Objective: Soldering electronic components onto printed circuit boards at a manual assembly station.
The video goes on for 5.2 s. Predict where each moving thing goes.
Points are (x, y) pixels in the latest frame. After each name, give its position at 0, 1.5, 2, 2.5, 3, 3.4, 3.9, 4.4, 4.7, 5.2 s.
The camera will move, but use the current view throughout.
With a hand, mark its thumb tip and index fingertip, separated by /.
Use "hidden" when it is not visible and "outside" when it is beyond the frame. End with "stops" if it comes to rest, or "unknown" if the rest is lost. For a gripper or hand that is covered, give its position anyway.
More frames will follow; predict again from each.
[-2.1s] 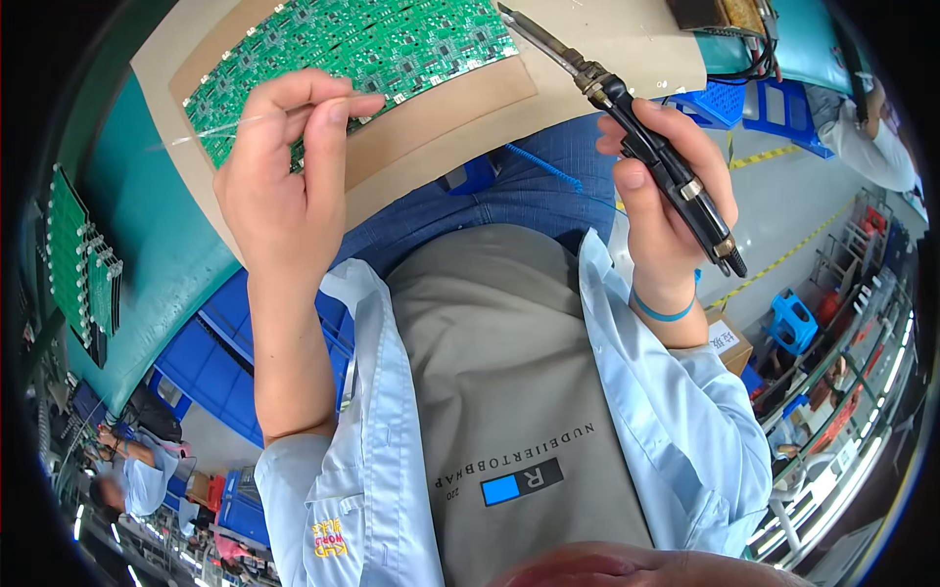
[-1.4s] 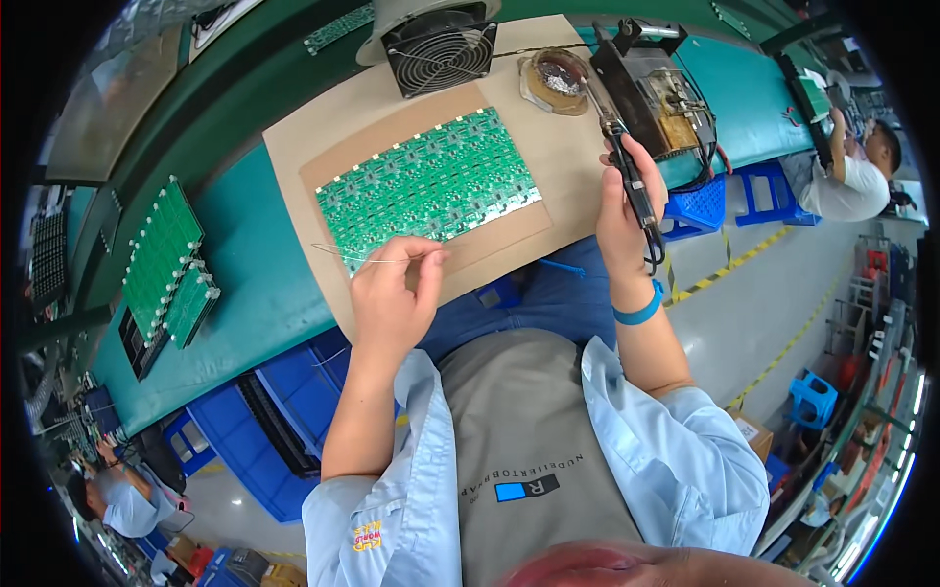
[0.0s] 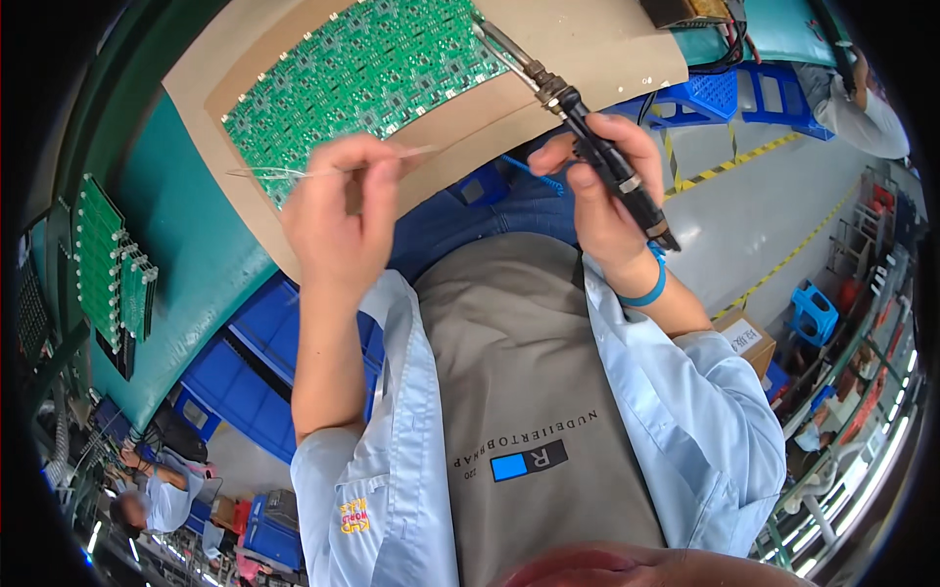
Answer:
black soldering iron: (590, 141) (586, 157) (574, 172) (559, 179) (553, 178) (553, 179) (554, 180) (554, 181) (560, 187) (551, 204)
thin solder wire: (316, 173) (328, 140) (322, 117) (321, 114) (325, 120) (327, 120) (323, 117) (321, 115) (323, 115) (283, 144)
left hand: (388, 161)/(385, 150) (387, 133)/(395, 120) (371, 119)/(379, 97) (368, 114)/(376, 102) (368, 118)/(374, 103) (371, 115)/(377, 101) (371, 117)/(381, 100) (371, 116)/(380, 99) (372, 116)/(379, 100) (345, 130)/(337, 128)
right hand: (568, 179)/(585, 120) (582, 221)/(603, 137) (557, 225)/(574, 163) (543, 224)/(551, 166) (537, 221)/(542, 163) unknown

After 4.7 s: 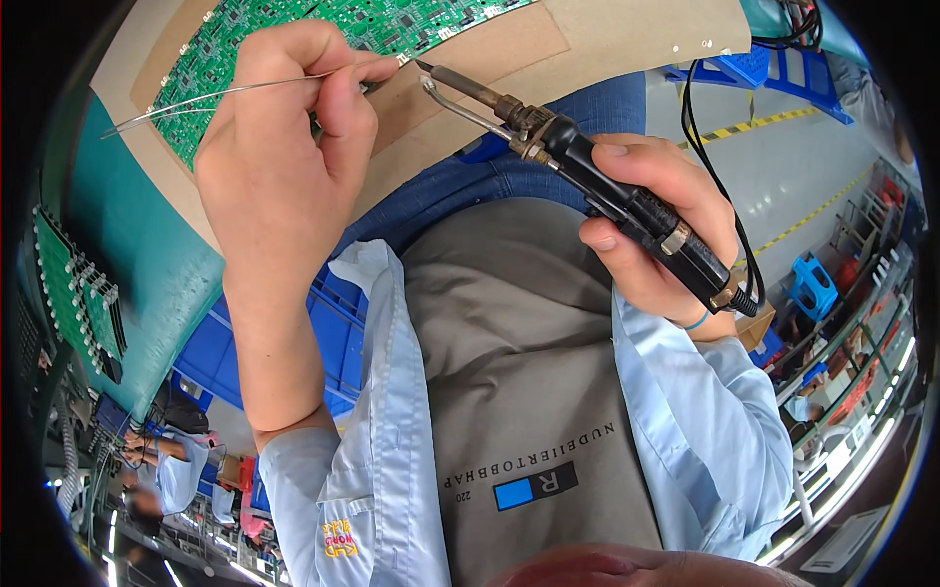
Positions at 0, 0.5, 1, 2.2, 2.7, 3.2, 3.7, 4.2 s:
black soldering iron: (595, 176) (583, 202) (574, 191) (546, 178) (544, 176) (549, 181) (553, 187) (591, 187)
thin solder wire: (256, 85) (208, 135) (232, 112) (230, 104) (231, 100) (234, 96) (234, 95) (231, 138)
left hand: (327, 74)/(334, 52) (292, 98)/(278, 99) (302, 102)/(314, 88) (303, 104)/(319, 86) (307, 101)/(325, 97) (306, 100)/(322, 98) (309, 92)/(321, 79) (309, 106)/(303, 99)
right hand: (568, 234)/(587, 154) (554, 254)/(575, 179) (541, 252)/(561, 165) (521, 240)/(531, 152) (520, 239)/(530, 150) unknown

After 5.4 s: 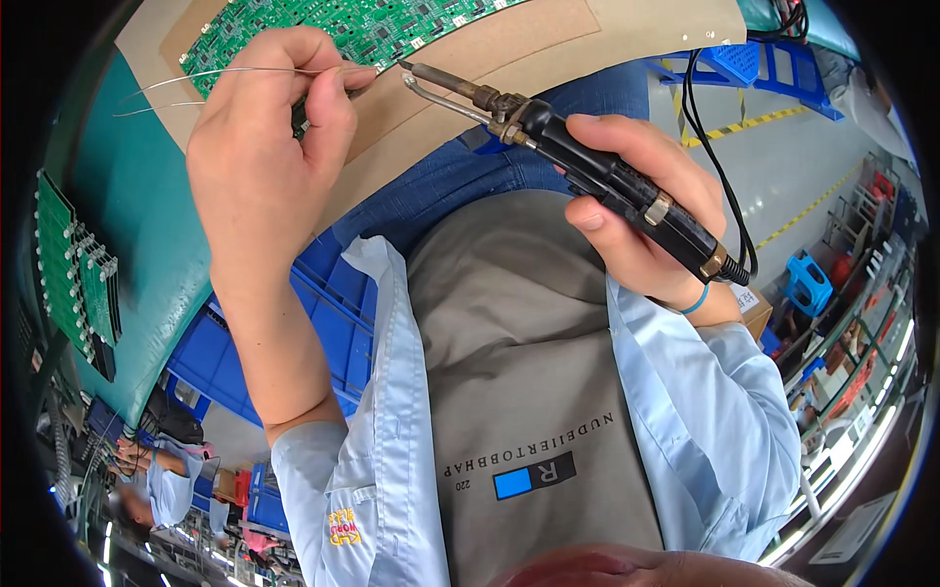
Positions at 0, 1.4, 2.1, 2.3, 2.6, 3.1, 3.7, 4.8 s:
black soldering iron: (576, 158) (560, 143) (556, 143) (557, 143) (555, 144) (566, 157) (771, 53) hidden
thin solder wire: (250, 69) (253, 72) (250, 68) (252, 57) (249, 63) (251, 69) (242, 118) (267, 280)
left hand: (329, 72)/(326, 70) (332, 72)/(329, 66) (339, 72)/(332, 73) (333, 73)/(326, 75) (332, 67)/(327, 71) (328, 70)/(329, 63) (322, 105)/(334, 86) (323, 247)/(322, 258)
right hand: (551, 217)/(565, 128) (530, 205)/(540, 112) (530, 207)/(546, 99) (529, 206)/(543, 103) (531, 205)/(547, 98) (539, 212)/(552, 127) (654, 32)/outside outside

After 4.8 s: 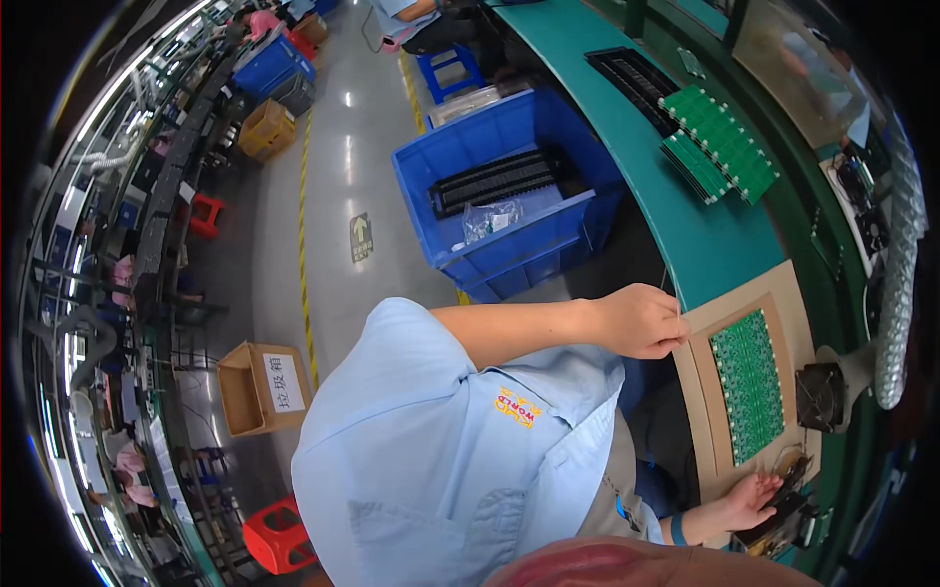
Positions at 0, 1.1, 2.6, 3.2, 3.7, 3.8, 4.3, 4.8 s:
thin solder wire: (677, 301) (704, 388) (650, 401) (662, 429) (663, 445) stops
small green circuit board panel: (827, 242) (827, 242) (827, 242) (827, 242) (838, 309) (834, 308) (834, 308) (829, 286)
left hand: (680, 341)/(679, 340) (683, 409)/(690, 407) (696, 438)/(702, 478) (814, 328)/(823, 330) (828, 309)/(825, 278) (830, 314)/(827, 283) (830, 321)/(828, 293) (816, 300)/(831, 266)
right hand: (771, 513)/(779, 490) (681, 423)/(681, 416) (664, 441)/(667, 440) (660, 467)/(665, 467) (659, 488)/(663, 488) stops

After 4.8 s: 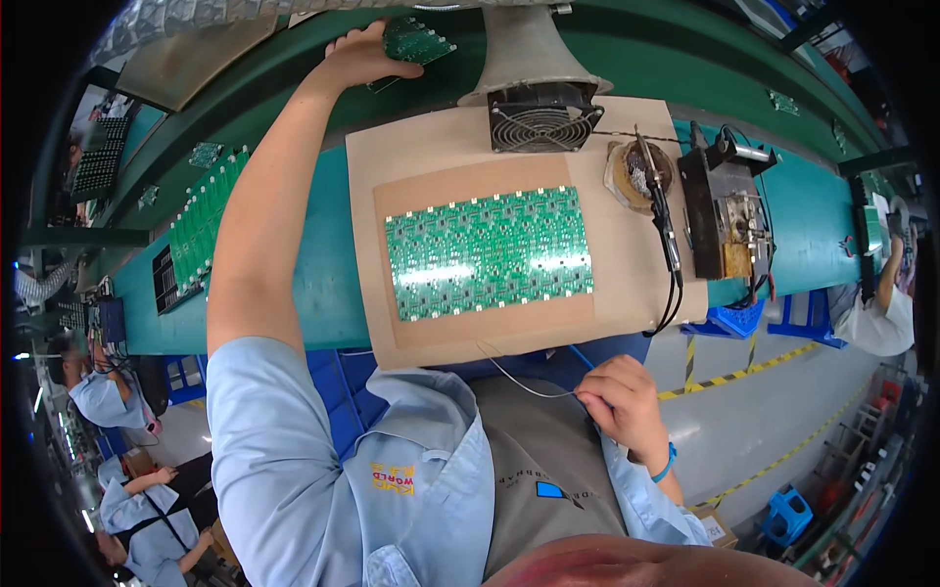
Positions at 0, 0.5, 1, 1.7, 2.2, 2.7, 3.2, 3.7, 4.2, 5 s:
thin solder wire: (529, 389) (502, 410) (504, 411) (508, 409) (508, 407) (512, 404) (515, 401) (508, 393) (512, 377) (477, 324)
small green circuit board panel: (407, 51) (381, 128) (364, 148) (354, 153) (344, 165) (334, 169) (339, 166) (312, 191) stops
left hand: (420, 74)/(390, 37) (391, 156)/(356, 92) (387, 173)/(323, 130) (384, 179)/(315, 138) (375, 188)/(304, 152) (364, 189)/(297, 159) (369, 186)/(301, 164) (382, 217)/(339, 176) (515, 443)/(530, 427) (434, 388)/(387, 342)
right hand: (580, 396)/(582, 392) (564, 417)/(565, 417) stops

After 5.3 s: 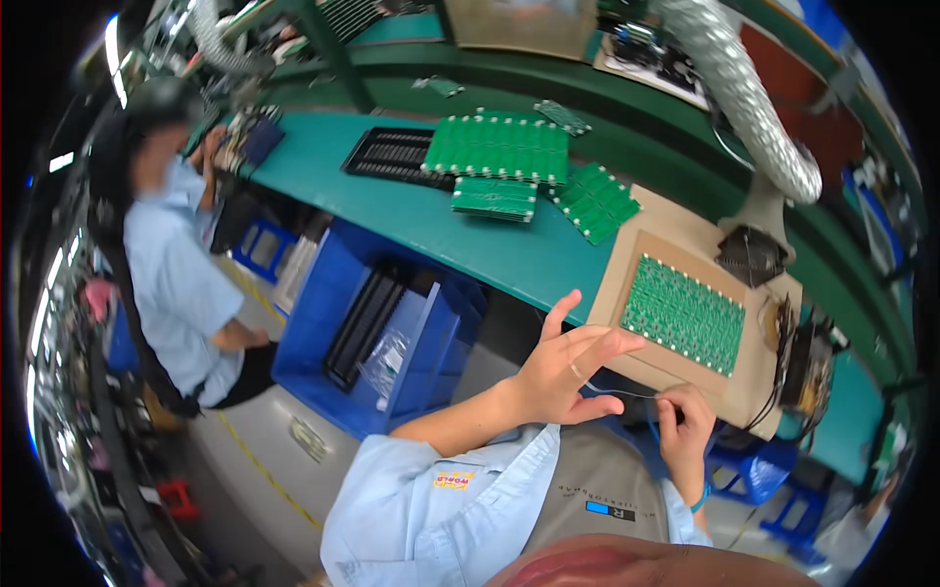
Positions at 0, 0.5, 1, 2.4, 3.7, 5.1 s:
thin solder wire: (587, 383) (559, 393) (613, 386) (623, 381) (564, 327) (591, 338)
left hand: (633, 397)/(642, 340) (628, 448)/(642, 428) (636, 438)/(646, 436) (653, 413)/(663, 413) (567, 338)/(570, 335) (587, 336)/(590, 338)
right hand: (665, 403)/(666, 401) (620, 433)/(625, 428) (635, 440)/(636, 441) (663, 431)/(663, 433) (708, 411)/(715, 395) (703, 445)/(709, 430)

